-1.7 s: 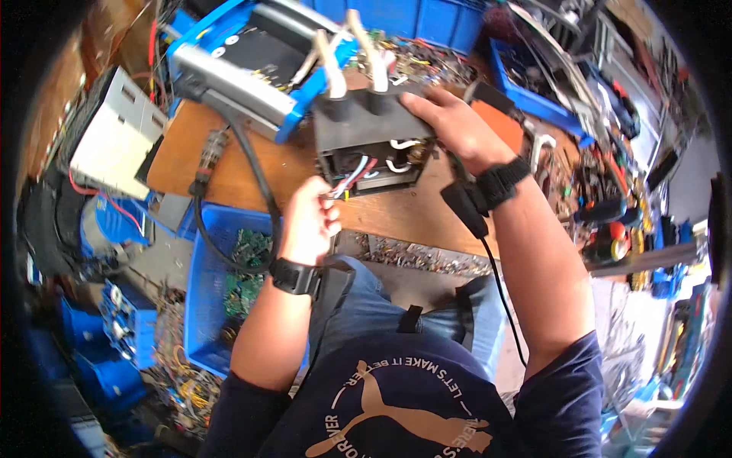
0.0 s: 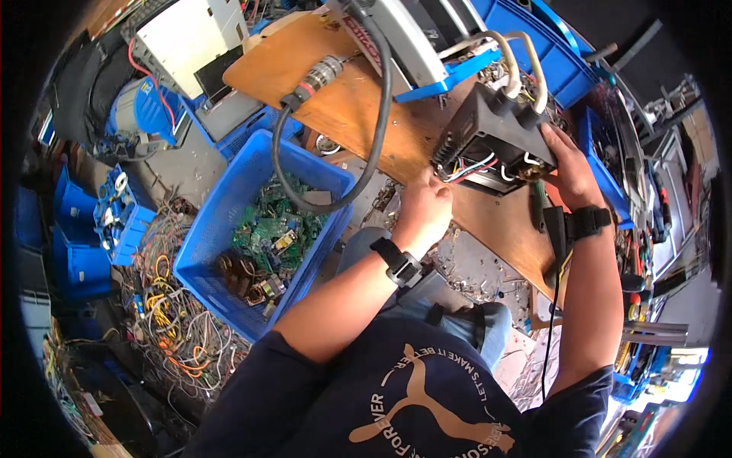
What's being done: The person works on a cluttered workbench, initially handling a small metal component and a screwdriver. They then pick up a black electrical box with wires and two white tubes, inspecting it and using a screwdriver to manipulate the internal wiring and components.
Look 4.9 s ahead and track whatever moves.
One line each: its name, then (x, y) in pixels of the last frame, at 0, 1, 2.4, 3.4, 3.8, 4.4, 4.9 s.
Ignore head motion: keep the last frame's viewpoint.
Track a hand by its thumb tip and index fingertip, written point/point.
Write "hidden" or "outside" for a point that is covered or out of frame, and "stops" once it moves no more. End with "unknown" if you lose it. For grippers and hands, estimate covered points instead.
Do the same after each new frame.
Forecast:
black electrical box with wires and two white tubes: (494, 140) (486, 144) (506, 122) (516, 117) (507, 114) (509, 116) (523, 115)
left hand: (441, 187)/(438, 179) (457, 189)/(450, 192) (462, 164)/(454, 158) (484, 156)/(481, 169) (479, 151)/(474, 130) (498, 159)/(492, 147) (511, 85)/(510, 68)
right hand: (549, 125)/(535, 122) (519, 177)/(523, 110) (527, 124)/(524, 101) (536, 122)/(529, 106) (526, 117)/(526, 102) (533, 122)/(521, 89) (540, 123)/(534, 80)

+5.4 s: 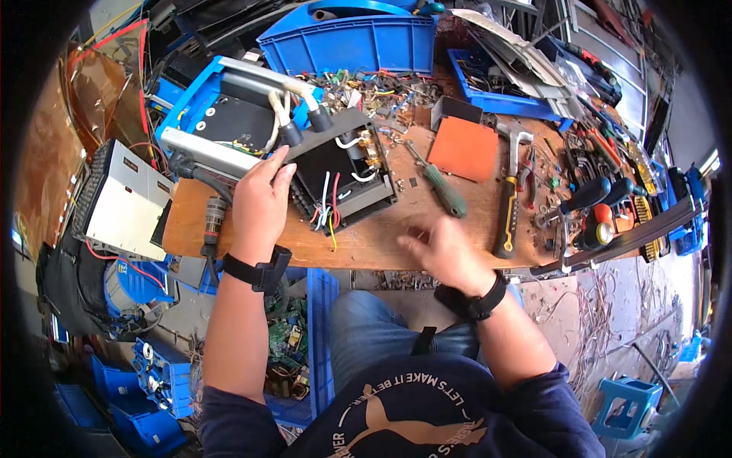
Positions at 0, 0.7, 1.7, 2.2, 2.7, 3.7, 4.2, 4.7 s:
black electrical box with wires and two white tubes: (336, 171) (336, 168) (335, 166) (337, 163) (338, 164) (333, 169) (333, 183) (335, 200)
right hand: (403, 241)/(406, 224) (339, 241)/(341, 195) (293, 255)/(311, 209) (296, 254)/(307, 211) (295, 259)/(314, 210) (344, 241)/(334, 229) (366, 240)/(360, 232) (370, 224)/(364, 214)

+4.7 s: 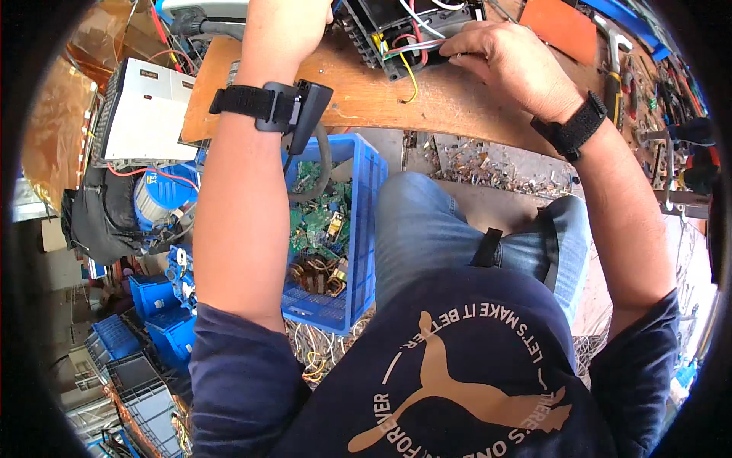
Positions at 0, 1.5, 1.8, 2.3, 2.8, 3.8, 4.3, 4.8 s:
black electrical box with wires and two white tubes: (409, 21) outside outside outside outside outside outside outside
red and grey long-nose pliers: (629, 87) (629, 87) (629, 87) (629, 87) (629, 87) (629, 87) (629, 87) (635, 73)
left hand: outside outside outside (365, 14)/outside outside outside outside outside
right hand: (460, 61)/(450, 48) (485, 98)/(455, 71) (467, 131)/(431, 90) (445, 139)/(427, 110) (423, 49)/(433, 48) (412, 69)/(399, 69) (562, 62)/(568, 38) (620, 60)/(625, 60)

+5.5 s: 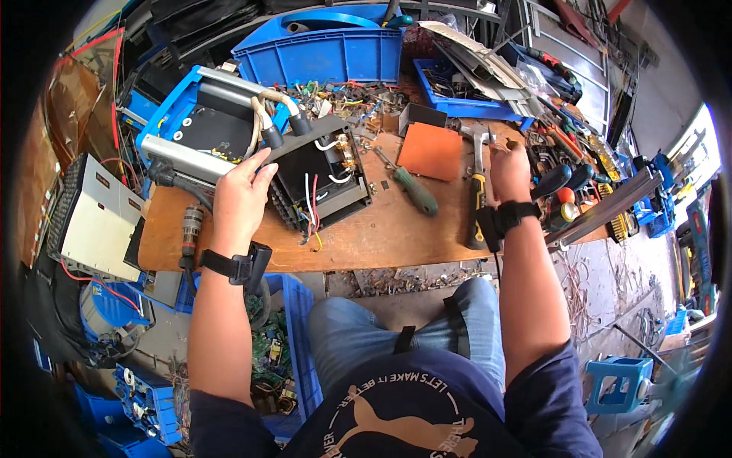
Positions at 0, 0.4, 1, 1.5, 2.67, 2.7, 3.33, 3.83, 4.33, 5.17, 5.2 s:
red and grey long-nose pliers: (500, 145) (478, 119) (462, 156) (416, 153) (400, 175) (398, 176) (369, 191) (359, 180) (359, 181) (407, 253) (410, 252)
right hand: (498, 148)/(509, 145) (507, 151)/(495, 137) (461, 187)/(451, 196) (425, 200)/(393, 179) (394, 189)/(385, 200) (395, 191)/(386, 203) (367, 210)/(358, 221) (361, 197)/(352, 207) (361, 196)/(356, 209) (418, 277)/(414, 287) (419, 280)/(416, 289)

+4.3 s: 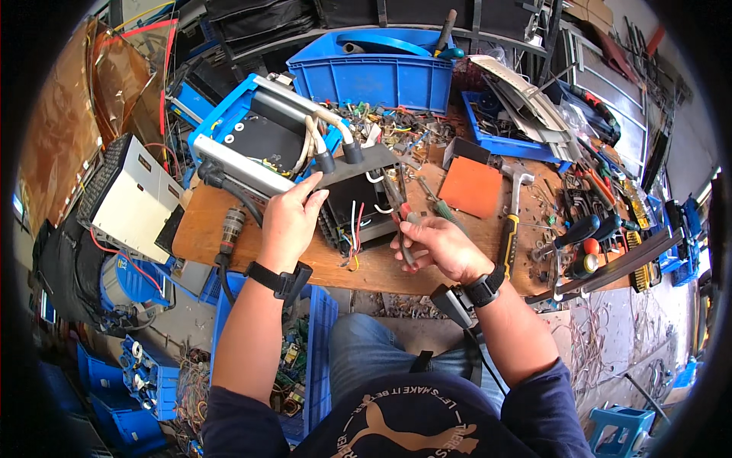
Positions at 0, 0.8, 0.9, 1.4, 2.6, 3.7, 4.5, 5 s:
red and grey long-nose pliers: (404, 211) (438, 281) (440, 280) (438, 267) (422, 276) (407, 241) (395, 233) (399, 228)
left hand: (325, 193)/(318, 179) (340, 224)/(337, 198) (340, 223)/(336, 196) (443, 282)/(443, 275) (386, 237)/(393, 236) (381, 215)/(384, 214) (394, 263)/(399, 271) (410, 274)/(419, 286)
right hand: (404, 224)/(397, 235) (444, 304)/(439, 312) (444, 306)/(440, 314) (448, 307)/(455, 280) (426, 311)/(415, 286) (412, 278)/(420, 284) (397, 261)/(401, 262) (397, 247)/(397, 258)

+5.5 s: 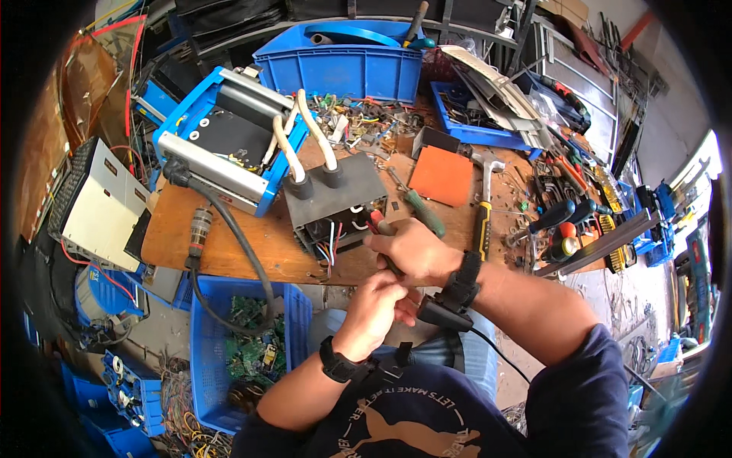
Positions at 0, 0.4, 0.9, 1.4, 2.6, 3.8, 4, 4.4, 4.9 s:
red and grey long-nose pliers: (377, 221) (373, 225) (369, 238) (395, 274) (379, 241) (376, 230) stops
left hand: (401, 286)/(412, 283) (396, 286)/(407, 285) (349, 274)/(351, 269) (355, 247)/(356, 236) (382, 278)/(391, 285) (410, 291)/(420, 290) (385, 275)/(387, 271) (319, 208)/(278, 175) (332, 214)/(299, 177)
right hand: (368, 244)/(380, 257) (375, 249)/(385, 246) (361, 274)/(358, 270) (393, 309)/(395, 304) (387, 268)/(394, 275) (384, 243)/(387, 249) (382, 245)/(388, 248) (378, 243)/(391, 244) (375, 246)/(383, 254)

